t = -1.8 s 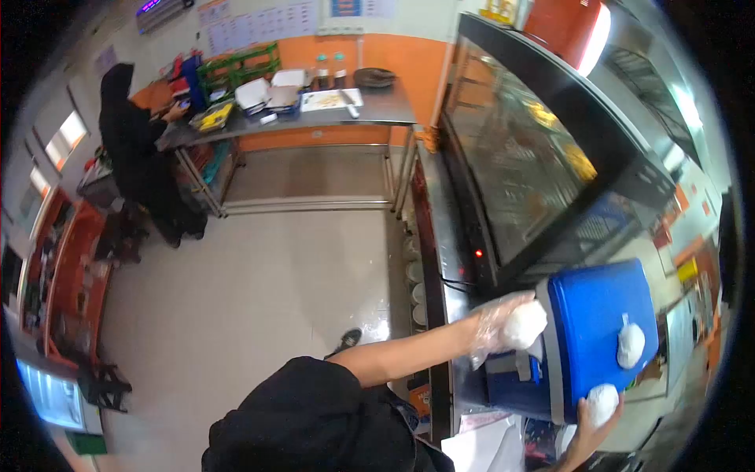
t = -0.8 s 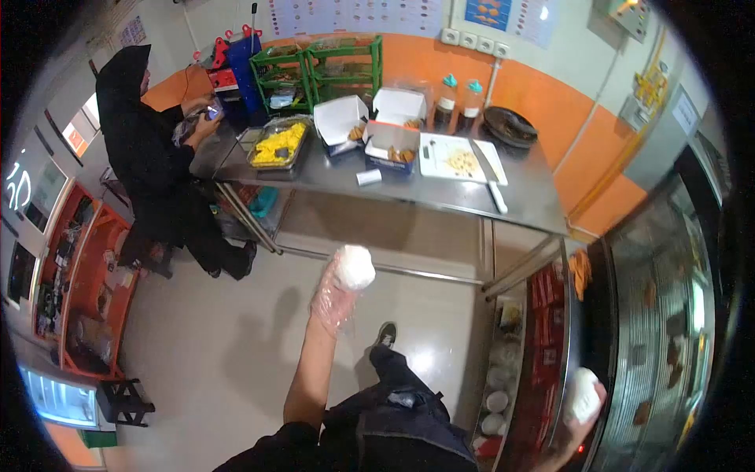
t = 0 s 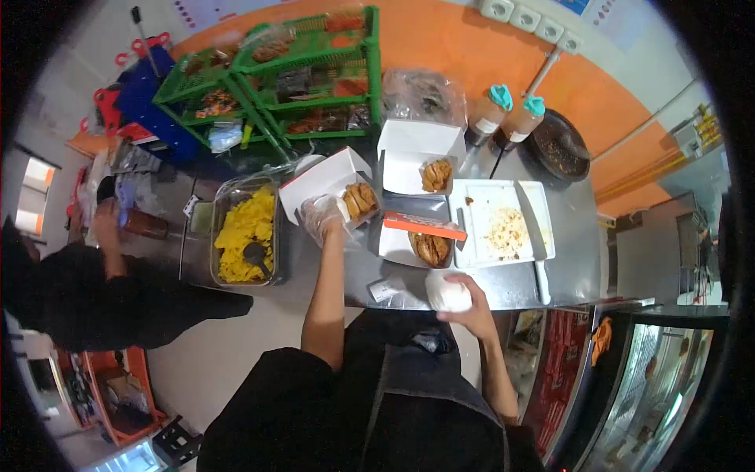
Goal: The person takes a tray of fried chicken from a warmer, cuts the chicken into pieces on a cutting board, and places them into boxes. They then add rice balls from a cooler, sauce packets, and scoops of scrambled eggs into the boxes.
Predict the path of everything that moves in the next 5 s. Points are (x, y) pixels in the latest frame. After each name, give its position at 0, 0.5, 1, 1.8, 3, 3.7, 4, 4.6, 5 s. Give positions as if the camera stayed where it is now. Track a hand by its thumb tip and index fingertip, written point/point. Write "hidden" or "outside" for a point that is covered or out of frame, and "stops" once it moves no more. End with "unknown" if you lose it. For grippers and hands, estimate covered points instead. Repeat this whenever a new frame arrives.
white rice ball: (448, 293) (411, 256) (402, 258) (393, 263) (410, 248) stops
left hand: (333, 197)/(315, 197) (405, 269)/(407, 246) (400, 248)/(393, 238) (382, 232)/(383, 225) (419, 267)/(409, 226) outside unknown
right hand: (437, 316)/(446, 280) (403, 272)/(406, 239) (469, 272)/(477, 254) (455, 251)/(457, 238) (463, 283)/(465, 275) outside outside outside outside

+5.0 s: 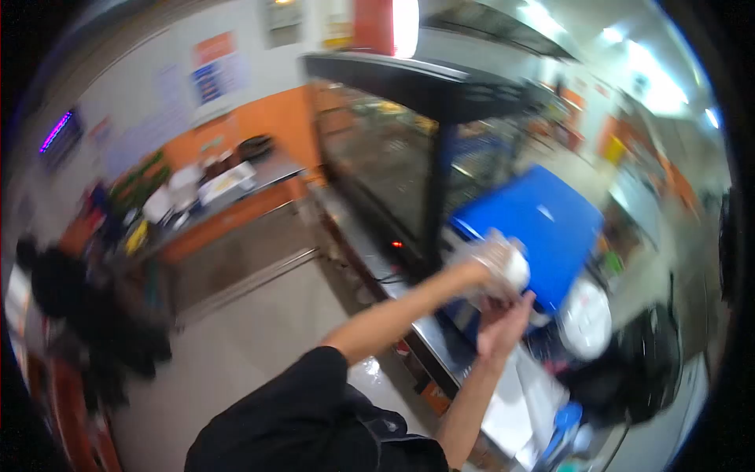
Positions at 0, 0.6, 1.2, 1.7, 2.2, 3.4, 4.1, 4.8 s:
white rice ball: (511, 270) (278, 304) (196, 239) (169, 173) (191, 197) stops
left hand: (513, 301)/(511, 250) (285, 291)/(295, 293) (192, 236)/(202, 239) (171, 174)/(167, 167) (191, 189)/(189, 194) (158, 215)/(161, 220) (164, 225)/(163, 225) (166, 233)/(165, 228)
right hand: (533, 292)/(511, 275) (307, 305)/(299, 304) (206, 232)/(209, 237) (214, 190)/(216, 194) (221, 192)/(225, 198) (189, 204)/(191, 205) (170, 217)/(172, 218) (173, 227)/(171, 222)

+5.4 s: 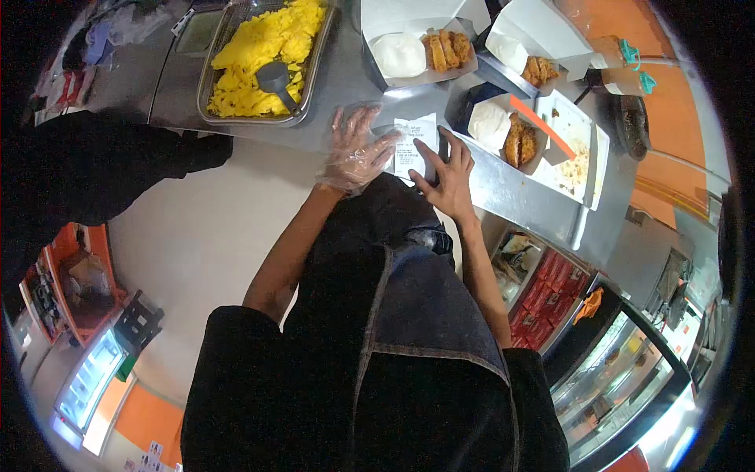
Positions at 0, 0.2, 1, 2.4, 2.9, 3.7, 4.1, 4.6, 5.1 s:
brown sauce packet: hidden hidden hidden (375, 23) (502, 150) (516, 107) hidden hidden hidden
right hand: (414, 169)/(420, 140) (412, 160)/(417, 131) (408, 154)/(414, 127) (423, 152)/(427, 127) (414, 159)/(424, 138) (422, 167)/(429, 127) stops

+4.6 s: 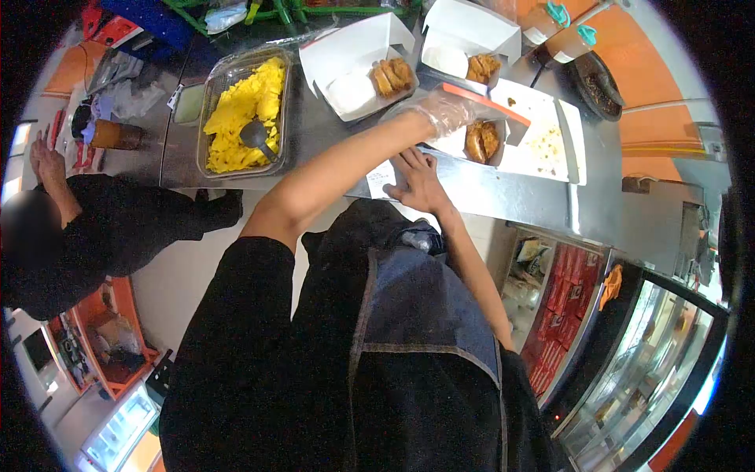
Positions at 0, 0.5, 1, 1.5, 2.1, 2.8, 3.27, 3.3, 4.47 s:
bunch of green sauce packets: hidden hidden hidden hidden hidden hidden outside outside (457, 75)
left hand: (481, 110)/(473, 106) (470, 119)/(462, 116) (477, 118)/(464, 114) (460, 120)/(440, 116) (470, 132)/(448, 119) (391, 164)/(380, 148) (386, 166)/(375, 148) (385, 166)/(375, 148) (409, 75)/(415, 60)
right hand: (391, 190)/(393, 146) (390, 188)/(392, 148) (395, 182)/(398, 143) (391, 185)/(385, 168) (395, 187)/(387, 169) (540, 66)/(529, 56) outside outside (478, 71)/(459, 43)

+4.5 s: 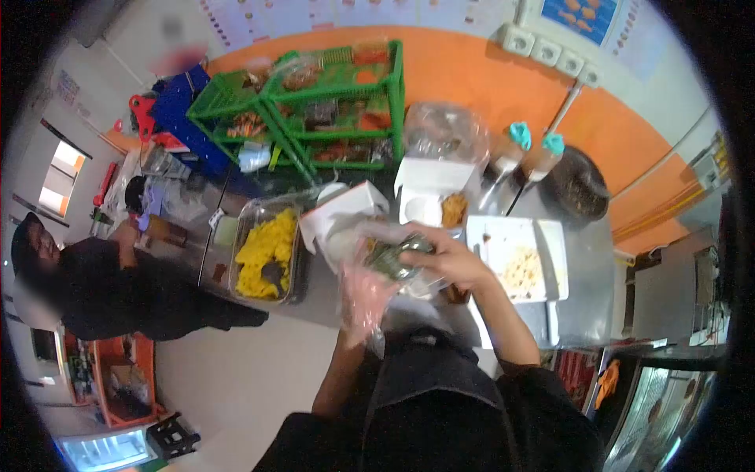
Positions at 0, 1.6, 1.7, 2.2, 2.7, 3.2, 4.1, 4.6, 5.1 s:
bunch of green sauce packets: (392, 256) (368, 290) (374, 299) (350, 292) (356, 284) (336, 295) (334, 237) (332, 244) (468, 125)
open white takeaway box: (343, 217) (343, 217) (343, 217) (343, 217) (343, 217) (343, 217) (353, 223) (348, 221) (352, 233)
left hand: (352, 264)/(365, 243) (357, 274)/(358, 260) (376, 291)/(368, 266) (332, 278)/(341, 269) (342, 267)/(358, 260) (319, 286)/(327, 278) (320, 230)/(317, 228) (317, 234)/(324, 224) (324, 268)/(327, 256)
right hand: (405, 252)/(396, 226) (391, 288)/(394, 262) (386, 283)/(386, 258) (431, 185)/(420, 177) (365, 270)/(355, 253) (346, 231)/(337, 225) (356, 252)/(341, 234) (353, 239)/(340, 212) (474, 127)/(477, 116)

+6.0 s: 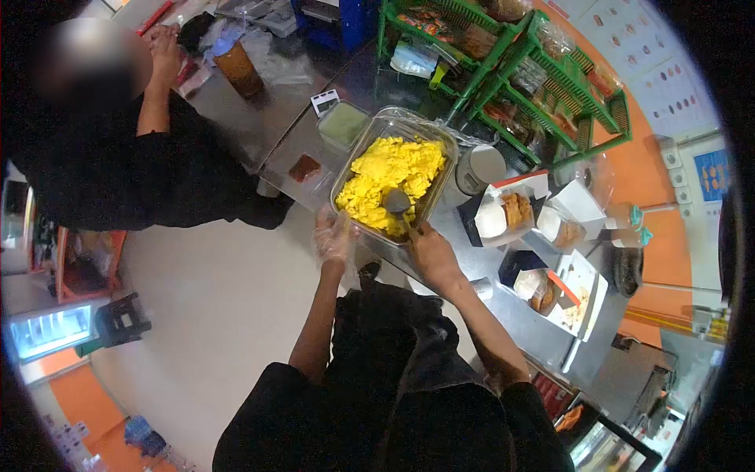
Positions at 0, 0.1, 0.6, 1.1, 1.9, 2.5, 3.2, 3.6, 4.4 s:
dark serving scoop: (396, 202) (397, 200) (361, 203) (369, 203) (407, 202) (496, 249) (490, 220) (500, 232) (361, 181)
left hand: (345, 209)/(334, 202) (345, 209)/(335, 200) (340, 207)/(335, 199) (346, 204)/(337, 190) (395, 204)/(399, 191) (360, 194)/(361, 182) (342, 200)/(344, 190) (331, 194)/(329, 182) (337, 196)/(334, 188)
right hand: (413, 241)/(414, 226) (420, 233)/(420, 221) (367, 209)/(370, 207) (380, 202)/(377, 204) (436, 221)/(425, 226) (512, 274)/(504, 279) (491, 263)/(498, 244) (498, 273)/(501, 253) (380, 221)/(373, 199)

